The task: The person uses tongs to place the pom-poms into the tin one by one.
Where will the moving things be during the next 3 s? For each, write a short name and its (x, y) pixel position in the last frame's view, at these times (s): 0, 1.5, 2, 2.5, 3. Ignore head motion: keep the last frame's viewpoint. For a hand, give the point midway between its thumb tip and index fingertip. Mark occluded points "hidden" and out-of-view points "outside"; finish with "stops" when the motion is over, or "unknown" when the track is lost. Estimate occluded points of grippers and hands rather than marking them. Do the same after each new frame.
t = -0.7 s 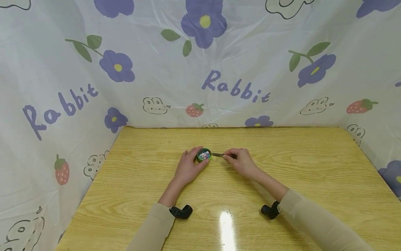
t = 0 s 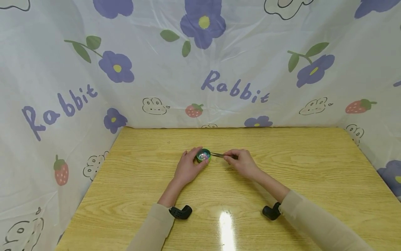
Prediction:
metal tweezers (tongs): (223, 155) (256, 156) (257, 158) stops
right hand: (218, 157) (248, 156) (251, 159) (253, 161) (255, 162)

